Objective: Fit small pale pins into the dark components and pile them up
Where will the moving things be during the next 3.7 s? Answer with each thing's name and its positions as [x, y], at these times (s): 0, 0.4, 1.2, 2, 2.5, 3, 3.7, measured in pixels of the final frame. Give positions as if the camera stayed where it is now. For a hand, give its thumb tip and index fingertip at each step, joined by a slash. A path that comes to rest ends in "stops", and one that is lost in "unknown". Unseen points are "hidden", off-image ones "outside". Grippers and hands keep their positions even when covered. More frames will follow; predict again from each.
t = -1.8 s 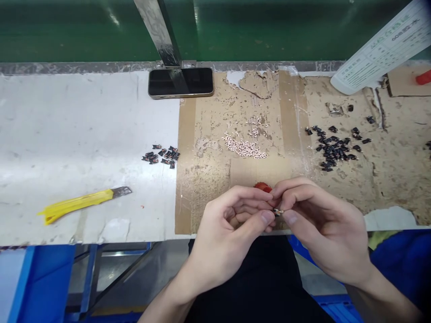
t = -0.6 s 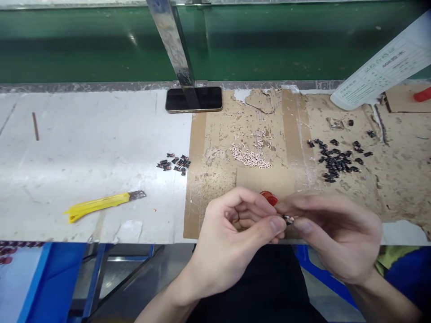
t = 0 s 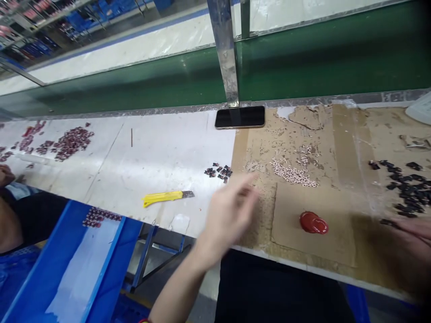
small dark component: [382, 211] [395, 197] hidden hidden hidden hidden hidden
small dark component: hidden [214, 173] [253, 194] [336, 221] [338, 227] [341, 249] [283, 220]
small pale pin: hidden hidden [312, 175] [342, 222] [341, 227] [345, 252] [325, 233]
left hand: [255, 190]/[258, 174] [208, 175]/[214, 171] [257, 198]/[261, 191] [335, 221]/[354, 223] [362, 234]/[334, 231] [362, 252]/[344, 259] [288, 222]/[286, 219]

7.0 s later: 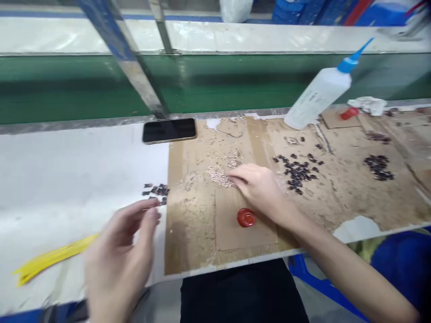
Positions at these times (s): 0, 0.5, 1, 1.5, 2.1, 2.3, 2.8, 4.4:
small dark component: hidden [225, 205] [246, 205] [250, 215] [226, 227] [210, 223] [225, 226] [295, 182]
small pale pin: hidden [246, 185] [250, 202] [253, 215] [264, 225] [253, 223] [258, 226] hidden
right hand: [231, 177]/[226, 182] [241, 183]/[243, 177] [244, 207]/[249, 195] [252, 217]/[250, 213] [265, 225]/[262, 228] [260, 224]/[255, 223] [261, 225]/[257, 227] [322, 123]/[365, 90]

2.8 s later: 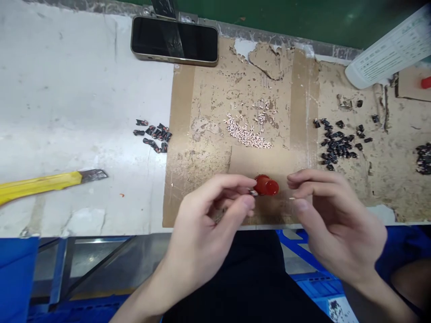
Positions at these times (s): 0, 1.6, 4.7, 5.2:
white glue bottle with blue nozzle: [396, 48] [396, 48] outside outside
small dark component: [253, 192] [352, 154] hidden hidden
left hand: [246, 197]/[258, 188] [344, 157]/[357, 157] [184, 184]/[185, 183] [111, 180]/[121, 172]
right hand: [294, 198]/[293, 199] outside outside unknown

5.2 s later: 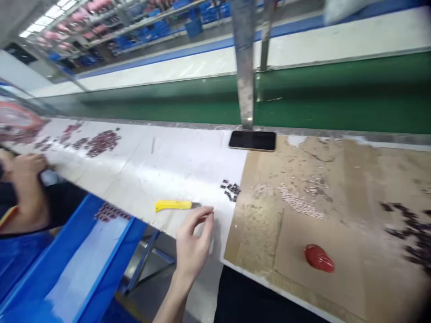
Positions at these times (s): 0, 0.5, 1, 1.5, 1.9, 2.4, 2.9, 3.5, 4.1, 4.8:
small dark component: hidden [221, 199] [213, 200] [278, 230] [340, 261] [329, 270] [322, 273] [285, 266] [282, 254] [327, 284]
small pale pin: hidden hidden [295, 200] [338, 227] [344, 260] [333, 270] [326, 274] [331, 275] [321, 267] [336, 290]
left hand: [206, 216]/[209, 212] [219, 200]/[222, 197] [208, 202]/[215, 197] [276, 230]/[295, 231] [332, 261]/[341, 265] [320, 266]/[336, 276] [327, 277]/[326, 281] [297, 275]/[295, 266] [281, 257]/[287, 253] [326, 282]/[335, 283]

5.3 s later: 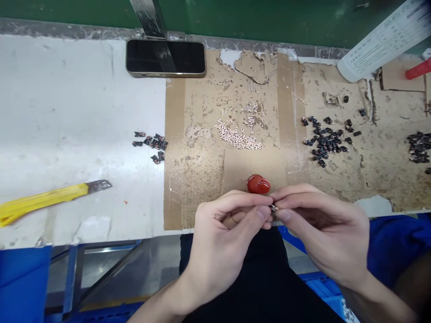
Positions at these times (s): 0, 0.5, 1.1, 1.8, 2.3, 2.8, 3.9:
small dark component: [273, 208] [291, 210] hidden hidden hidden hidden hidden
small dark component: hidden hidden [159, 156] [174, 168] [296, 198] [283, 202] [232, 190]
small pale pin: hidden hidden hidden [267, 135] [301, 198] [286, 202] [267, 193]
left hand: [270, 207]/[285, 207] [306, 213]/[286, 198] [161, 161]/[165, 157] [178, 170]/[183, 157] [290, 201]/[316, 197] [277, 200]/[284, 207] [229, 197]/[235, 186]
right hand: [275, 211]/[277, 210] [286, 214]/[292, 208] [289, 148]/[287, 140] [268, 138]/[262, 137] [291, 217]/[305, 183] [280, 201]/[283, 207] [271, 194]/[269, 192]

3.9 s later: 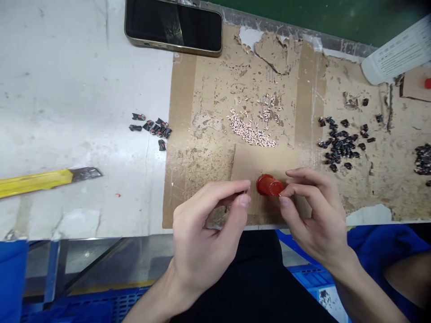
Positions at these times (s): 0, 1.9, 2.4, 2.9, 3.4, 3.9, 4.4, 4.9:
small dark component: [246, 191] [326, 221] [353, 166] hidden hidden hidden hidden hidden
small dark component: hidden hidden hidden [160, 139] [216, 162] [341, 178] [314, 224] [287, 214]
small pale pin: hidden hidden hidden hidden [285, 130] [339, 178] [316, 224] [301, 211]
left hand: [240, 199]/[251, 187] [394, 244]/[308, 206] [171, 145]/[168, 143] [151, 149]/[162, 141] [206, 169]/[225, 152] [322, 186]/[346, 185] [303, 222]/[314, 230] [273, 218]/[290, 217]
right hand: [282, 197]/[282, 195] [319, 224]/[332, 197] [359, 171]/[360, 168] [271, 140]/[261, 138] [287, 133]/[282, 130] [325, 187]/[333, 177] [307, 219]/[313, 229] [298, 207]/[301, 214]

